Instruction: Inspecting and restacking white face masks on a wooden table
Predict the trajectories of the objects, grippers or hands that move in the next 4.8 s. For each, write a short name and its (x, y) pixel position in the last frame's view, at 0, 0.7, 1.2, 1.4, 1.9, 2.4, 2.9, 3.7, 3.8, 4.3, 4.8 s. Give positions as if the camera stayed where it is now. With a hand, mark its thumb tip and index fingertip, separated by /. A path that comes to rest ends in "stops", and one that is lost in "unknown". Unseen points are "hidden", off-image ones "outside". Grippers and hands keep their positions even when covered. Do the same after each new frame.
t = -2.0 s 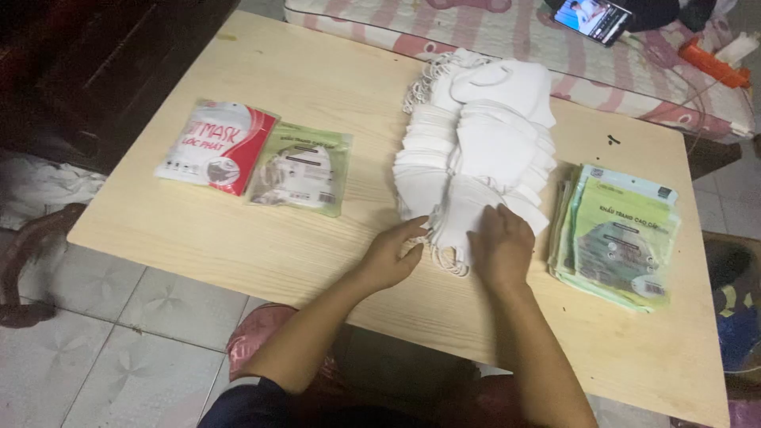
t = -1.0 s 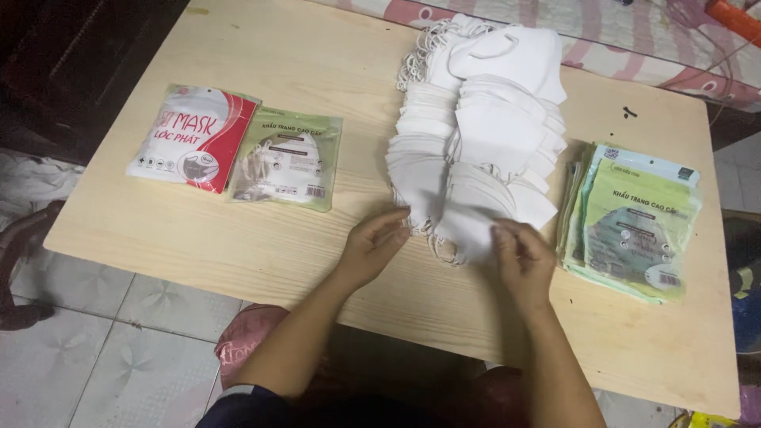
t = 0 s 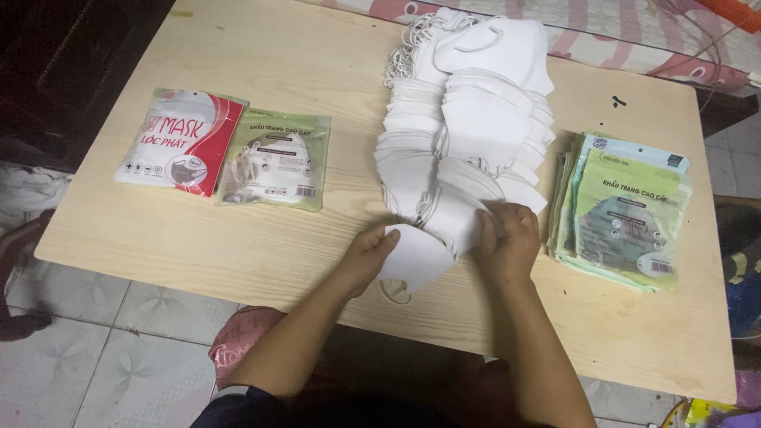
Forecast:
white face mask: (416, 256) (401, 243) (392, 240) (390, 240) (398, 245) (390, 257) hidden hidden hidden hidden hidden
white face mask: (459, 216) (476, 226) (466, 231) (464, 218) (479, 232) (428, 261) hidden hidden hidden hidden hidden
white face mask: hidden hidden hidden hidden hidden (467, 198) (467, 198) (487, 218) (473, 238) (426, 266) hidden
left hand: (396, 235)/(408, 236) (374, 219)/(387, 221) (361, 212)/(375, 209) (371, 218)/(382, 217) (381, 226)/(397, 227) (393, 232)/(411, 237) (393, 234)/(408, 237) (386, 230)/(399, 229) (388, 229)/(401, 230) (395, 234)/(411, 235) (396, 235)/(407, 239)
right hand: (483, 211)/(491, 210) (503, 220)/(510, 208) (494, 227)/(499, 213) (498, 208)/(498, 204) (518, 214)/(521, 210) (447, 240)/(445, 237) (439, 241)/(441, 235) (515, 217)/(521, 215) (493, 225)/(500, 218) (430, 252)/(433, 247) (467, 217)/(480, 206)

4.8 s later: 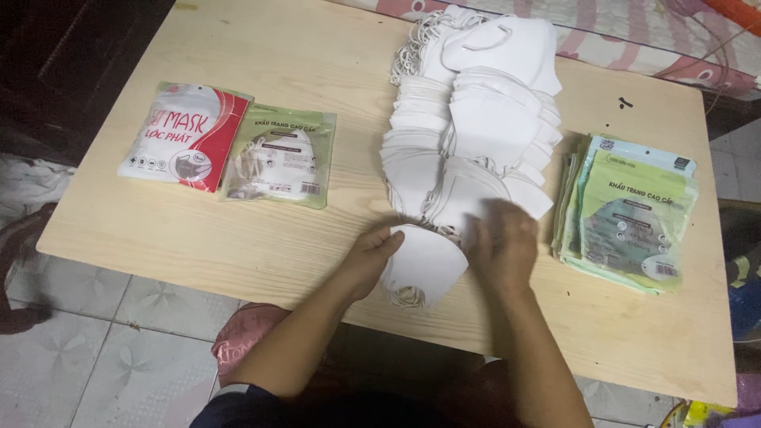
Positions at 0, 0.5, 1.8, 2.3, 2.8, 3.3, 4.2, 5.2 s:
white face mask: (465, 202) (465, 202) (424, 259) hidden hidden hidden hidden hidden
white face mask: hidden hidden (468, 199) (468, 199) (476, 208) (438, 253) hidden hidden
white face mask: hidden hidden hidden hidden hidden (468, 198) (468, 198) (433, 255)
left hand: (403, 233)/(414, 238) (402, 234)/(413, 233) (402, 235)/(414, 236) (400, 234)/(411, 233) (399, 233)/(410, 231) (396, 225)/(409, 221) (400, 236)/(411, 233) (402, 227)/(413, 223)
right hand: (476, 217)/(489, 206) (490, 218)/(499, 219) (443, 243)/(447, 241) (475, 226)/(503, 202) (513, 209)/(519, 211) (463, 238)/(467, 231) (478, 223)/(499, 204) (456, 241)/(460, 239)

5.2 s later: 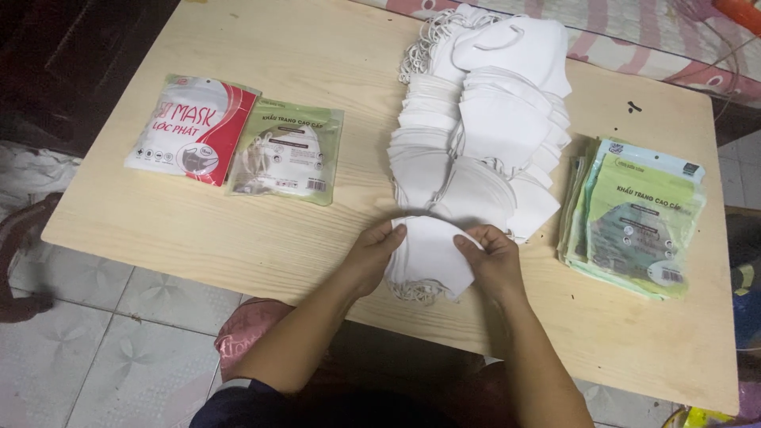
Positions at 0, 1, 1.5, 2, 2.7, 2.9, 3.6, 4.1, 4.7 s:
white face mask: (476, 196) (464, 207) (476, 244) (438, 260) hidden hidden hidden hidden hidden
white face mask: hidden hidden hidden (477, 194) (477, 194) (477, 194) (480, 200) (451, 238) hidden
left hand: (407, 225)/(418, 222) (402, 234)/(409, 226) (402, 231)/(410, 226) (413, 232)/(423, 225) (412, 244)/(416, 222) (409, 243)/(400, 204) (404, 239)/(417, 229) (406, 224)/(414, 221) (407, 231)/(417, 232)
right hand: (461, 240)/(465, 238) (483, 217)/(494, 222) (498, 227)/(502, 225) (451, 244)/(456, 245) (446, 239)/(457, 232) (484, 220)/(508, 203) (512, 213)/(519, 212) (481, 231)/(484, 228) (490, 220)/(509, 209)

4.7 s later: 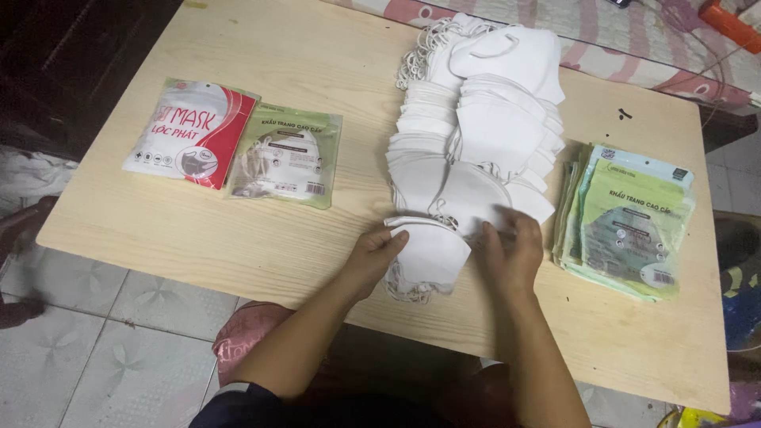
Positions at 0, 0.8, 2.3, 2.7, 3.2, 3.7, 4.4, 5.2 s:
white face mask: (472, 199) (495, 214) (435, 252) (445, 250) (442, 258) hidden hidden hidden
white face mask: hidden hidden (474, 194) (474, 194) (474, 194) (474, 194) (487, 226) (430, 253)
left hand: (405, 235)/(415, 236) (401, 236)/(405, 247) (397, 227)/(414, 228) (395, 225)/(409, 226) (397, 219)/(415, 225) (411, 238)/(419, 247) (407, 225)/(415, 228) (407, 224)/(418, 239)
right hand: (487, 224)/(505, 213) (535, 218)/(548, 218) (459, 250)/(470, 241) (476, 247)/(485, 240) (476, 253)/(479, 246) (476, 229)/(497, 210) (519, 230)/(518, 227) (468, 239)/(468, 234)

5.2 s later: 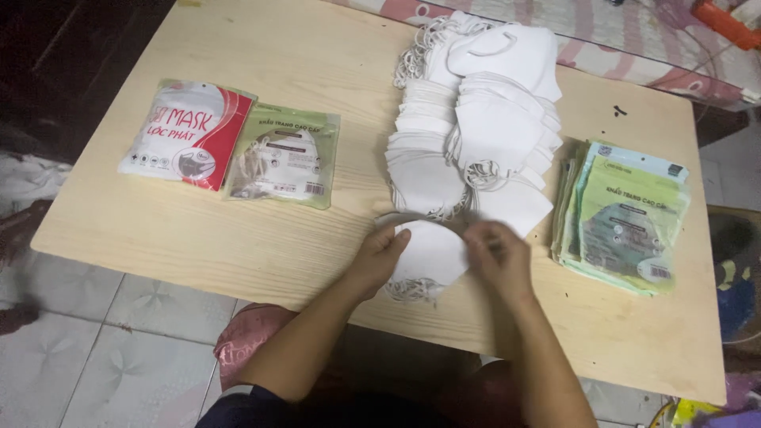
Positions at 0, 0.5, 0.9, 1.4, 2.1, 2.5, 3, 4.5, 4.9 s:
small bunch of white face masks: (499, 126) (492, 129) (497, 181) (479, 215) hidden hidden hidden hidden hidden
white face mask: hidden hidden hidden hidden (508, 234) (447, 259) (437, 253) hidden hidden
left hand: (409, 223)/(419, 237) (398, 219)/(412, 219) (402, 219)/(417, 227) (405, 227)/(416, 237) (401, 229)/(414, 231) (402, 228)/(417, 231) (402, 236)/(409, 244) (405, 238)/(414, 216) (399, 236)/(414, 230)
right hand: (468, 237)/(469, 231) (487, 148)/(525, 98) (505, 190)/(516, 168) (483, 217)/(503, 194) (536, 227)/(547, 220) (458, 243)/(461, 235) (457, 235)/(459, 227) (492, 227)/(511, 202) (507, 220)/(513, 215)

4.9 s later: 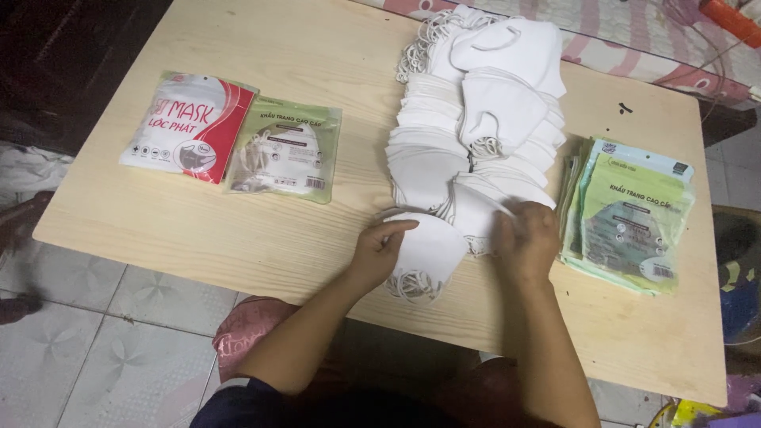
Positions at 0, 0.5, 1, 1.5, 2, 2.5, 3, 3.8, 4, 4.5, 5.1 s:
white face mask: (479, 209) (454, 240) (428, 248) hidden hidden hidden hidden hidden hidden hidden hidden
white face mask: hidden hidden (477, 199) (474, 212) (470, 240) (435, 250) hidden hidden hidden hidden hidden
white face mask: hidden hidden hidden hidden hidden (479, 203) (479, 203) (480, 211) (481, 212) (479, 234) (431, 250)
right hand: (508, 214)/(515, 209) (472, 222)/(481, 217) (468, 213)/(478, 201) (498, 212)/(508, 210) (498, 225)/(506, 221) (454, 237)/(460, 231) (483, 219)/(504, 197) (492, 214)/(508, 205) (502, 211)/(511, 206) (507, 219)/(509, 216) (461, 227)/(460, 224)

